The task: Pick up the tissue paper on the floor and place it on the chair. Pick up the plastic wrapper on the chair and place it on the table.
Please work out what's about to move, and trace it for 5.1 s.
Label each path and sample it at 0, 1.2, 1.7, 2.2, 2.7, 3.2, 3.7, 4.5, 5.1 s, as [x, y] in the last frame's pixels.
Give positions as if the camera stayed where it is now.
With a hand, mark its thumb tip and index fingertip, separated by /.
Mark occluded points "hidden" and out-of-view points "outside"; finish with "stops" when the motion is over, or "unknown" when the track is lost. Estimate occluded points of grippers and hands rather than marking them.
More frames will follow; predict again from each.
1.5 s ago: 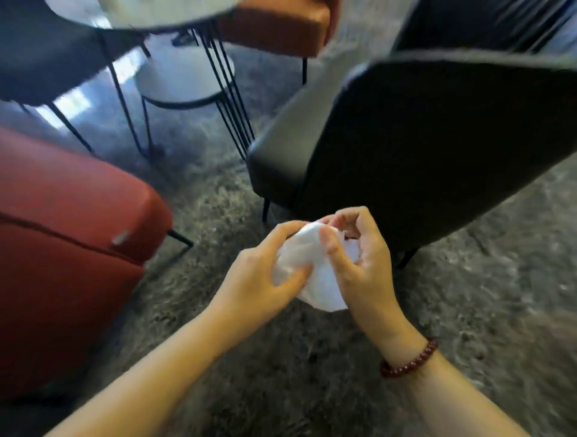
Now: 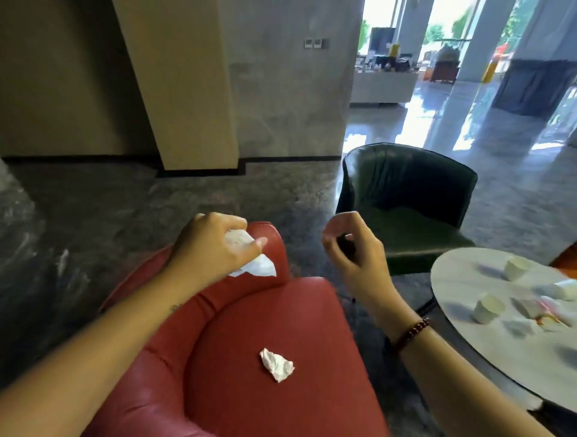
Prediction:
white printed tissue: [250, 255] [252, 354] [329, 233] outside hidden hidden outside outside outside
small crumpled white tissue: [277, 365] [276, 356] [342, 258] hidden hidden hidden hidden hidden hidden
left hand: [262, 239]/[225, 248] [255, 334]/[251, 334] [336, 223]/[337, 225] outside unknown
right hand: [323, 234]/[325, 229] [276, 351]/[272, 345] [333, 246]/[339, 242] outside unknown

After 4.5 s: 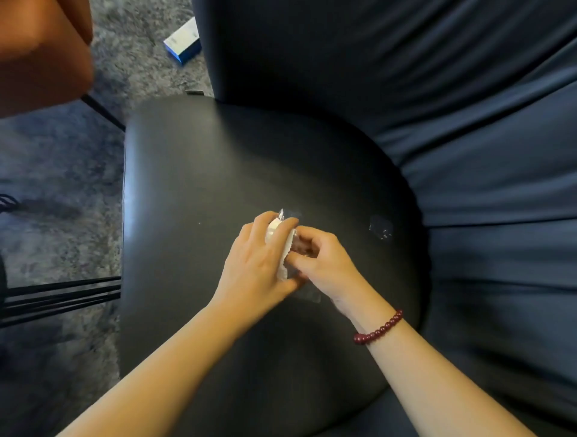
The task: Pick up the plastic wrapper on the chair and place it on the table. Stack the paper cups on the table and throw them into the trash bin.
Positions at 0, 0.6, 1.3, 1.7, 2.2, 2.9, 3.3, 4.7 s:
white printed tissue: [281, 243] [285, 240] [279, 247] [259, 249] [223, 259] outside hidden outside
clear plastic wrapper: [296, 243] [292, 244] [287, 254] [270, 249] [241, 262] hidden hidden hidden
small clear plastic scrap: [381, 228] [343, 238] [302, 250] [273, 248] hidden hidden hidden hidden
left hand: [301, 278]/[294, 224] [267, 265]/[277, 240] [272, 272]/[276, 242] [263, 268]/[263, 236] [217, 279]/[207, 272] outside unknown
right hand: [278, 252]/[270, 240] [361, 243]/[373, 206] [301, 260]/[292, 231] [268, 249]/[270, 241] [245, 228]/[233, 230] outside unknown

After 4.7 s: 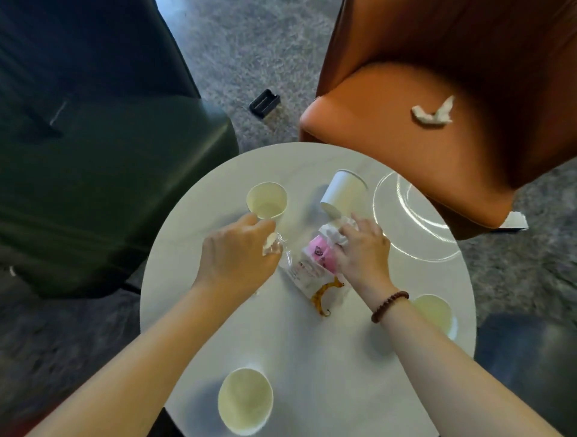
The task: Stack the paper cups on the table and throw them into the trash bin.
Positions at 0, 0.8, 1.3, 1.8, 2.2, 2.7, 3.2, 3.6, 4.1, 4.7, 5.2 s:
white printed tissue: [271, 243] [285, 261] [293, 256] [292, 218] [284, 230] [259, 254] [234, 286] [229, 342] [346, 311] [275, 236] [213, 183]
crumpled white tissue wad: [337, 232] [345, 247] [338, 237] [298, 219] hidden hidden hidden hidden hidden hidden hidden
white paper cup: [245, 401] [245, 401] [245, 401] [245, 401] [245, 401] [245, 401] [245, 401] [254, 399] [447, 319] [409, 311] [262, 172]
white paper cup: [434, 317] [434, 317] [434, 317] [434, 317] [434, 317] [434, 317] [434, 317] [434, 317] [417, 315] [397, 312] [258, 180]
left hand: [275, 238]/[265, 240] [283, 265]/[275, 265] [305, 248]/[288, 257] [300, 223]/[295, 200] [297, 223]/[287, 212] [270, 244]/[250, 261] [240, 275]/[227, 296] [230, 331]/[216, 357] [350, 290]/[339, 328] [295, 237]/[287, 187] [232, 186]/[223, 134]
right hand: [334, 242]/[337, 229] [340, 260]/[346, 236] [338, 246]/[337, 247] [325, 224]/[292, 217] [317, 212]/[264, 213] [320, 251]/[321, 228] outside/[228, 362] [261, 424]/[238, 371] [418, 334]/[436, 277] [390, 325]/[409, 279] [242, 190]/[257, 136]

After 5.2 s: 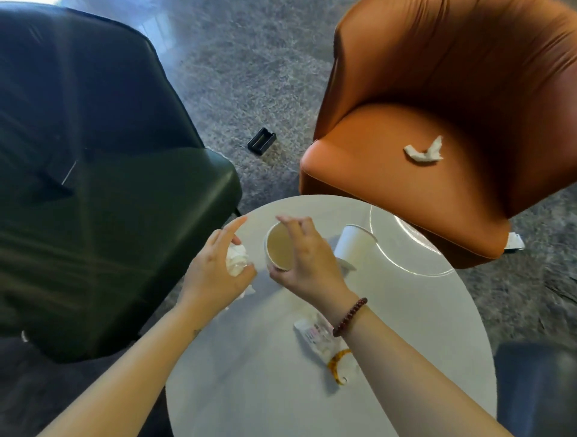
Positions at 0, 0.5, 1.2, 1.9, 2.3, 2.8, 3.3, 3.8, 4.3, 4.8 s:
white printed tissue: [237, 260] [241, 268] [263, 274] [246, 275] [257, 287] [342, 212] hidden hidden hidden hidden
white paper cup: [282, 246] [278, 268] [278, 268] hidden hidden hidden hidden hidden hidden hidden
white paper cup: [354, 246] [354, 246] [346, 248] [283, 264] [283, 270] [434, 229] hidden hidden hidden hidden
left hand: [254, 261]/[245, 213] [253, 268]/[250, 225] [277, 282]/[279, 238] [265, 281]/[259, 236] [270, 290]/[271, 249] [369, 225]/[370, 208] unknown
right hand: [265, 264]/[276, 212] [260, 292]/[265, 230] [331, 253]/[355, 230] [258, 279]/[300, 230] [261, 287]/[286, 248] [398, 239]/[461, 199] unknown

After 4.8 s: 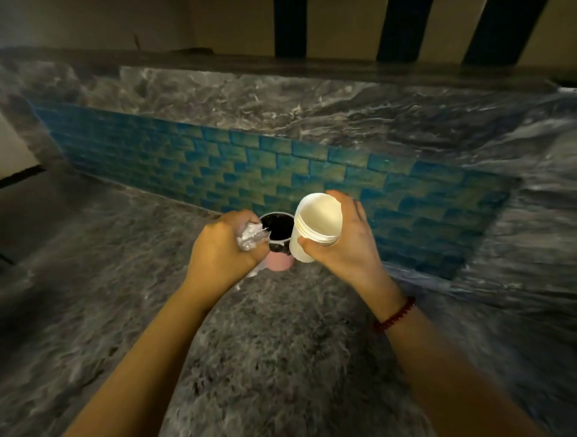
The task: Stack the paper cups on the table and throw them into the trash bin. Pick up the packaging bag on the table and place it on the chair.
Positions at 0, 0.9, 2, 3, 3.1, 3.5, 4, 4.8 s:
white printed tissue: [252, 237] [263, 136] [270, 200] [280, 215] [280, 215] [280, 215] hidden hidden
white paper cup: [317, 223] [287, 140] hidden hidden hidden hidden hidden hidden
left hand: [269, 240]/[260, 231] [268, 138]/[266, 137] [273, 194]/[270, 195] [276, 189]/[276, 192] [278, 181]/[278, 183] [293, 130]/[291, 133] [326, 78]/[330, 81] unknown
right hand: [298, 238]/[324, 187] [280, 143]/[292, 130] [285, 203]/[294, 195] [287, 194]/[292, 190] [288, 188]/[291, 186] [301, 133]/[304, 134] [333, 81]/[344, 78] unknown

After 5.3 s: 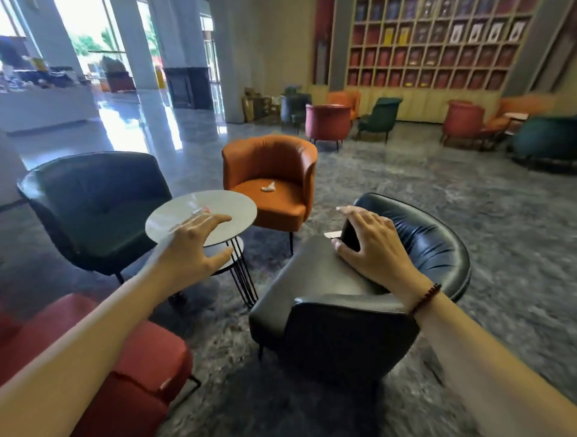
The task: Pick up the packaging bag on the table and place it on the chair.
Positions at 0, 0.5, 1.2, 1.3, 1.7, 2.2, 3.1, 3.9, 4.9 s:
pink and white snack bag: [200, 213] [200, 213] [200, 213] [200, 213] [200, 213] [203, 208] [160, 194] [42, 188] [66, 154]
left hand: [232, 248]/[232, 215] [254, 189]/[256, 180] [161, 157]/[156, 155] [154, 154]/[149, 153] [178, 169]/[175, 163] [196, 200]/[192, 201] [171, 193]/[155, 185] [45, 181]/[39, 181] [70, 143]/[67, 141]
right hand: [333, 239]/[337, 207] [295, 186]/[303, 176] [190, 157]/[192, 150] [182, 152]/[184, 146] [202, 167]/[204, 160] [199, 210]/[201, 201] [156, 191]/[157, 179] [59, 171]/[58, 168] [91, 142]/[94, 139]

